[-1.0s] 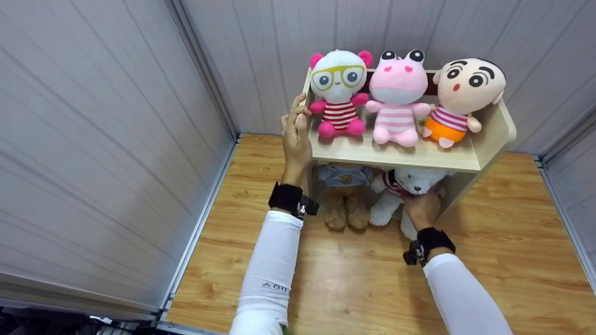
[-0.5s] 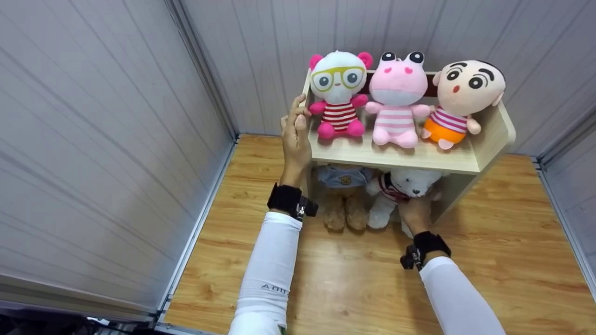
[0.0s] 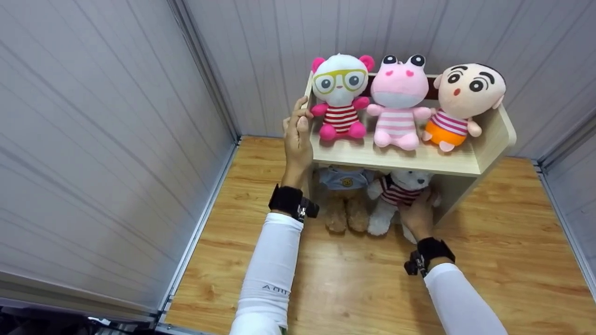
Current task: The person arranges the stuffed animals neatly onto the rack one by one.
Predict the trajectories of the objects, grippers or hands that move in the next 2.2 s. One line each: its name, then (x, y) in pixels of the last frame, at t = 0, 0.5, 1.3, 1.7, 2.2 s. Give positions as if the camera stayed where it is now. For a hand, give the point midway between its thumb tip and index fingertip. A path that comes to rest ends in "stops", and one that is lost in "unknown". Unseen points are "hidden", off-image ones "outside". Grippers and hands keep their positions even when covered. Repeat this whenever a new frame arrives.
right hand: (412, 190) (425, 197) (493, 153) (492, 147) (488, 158)

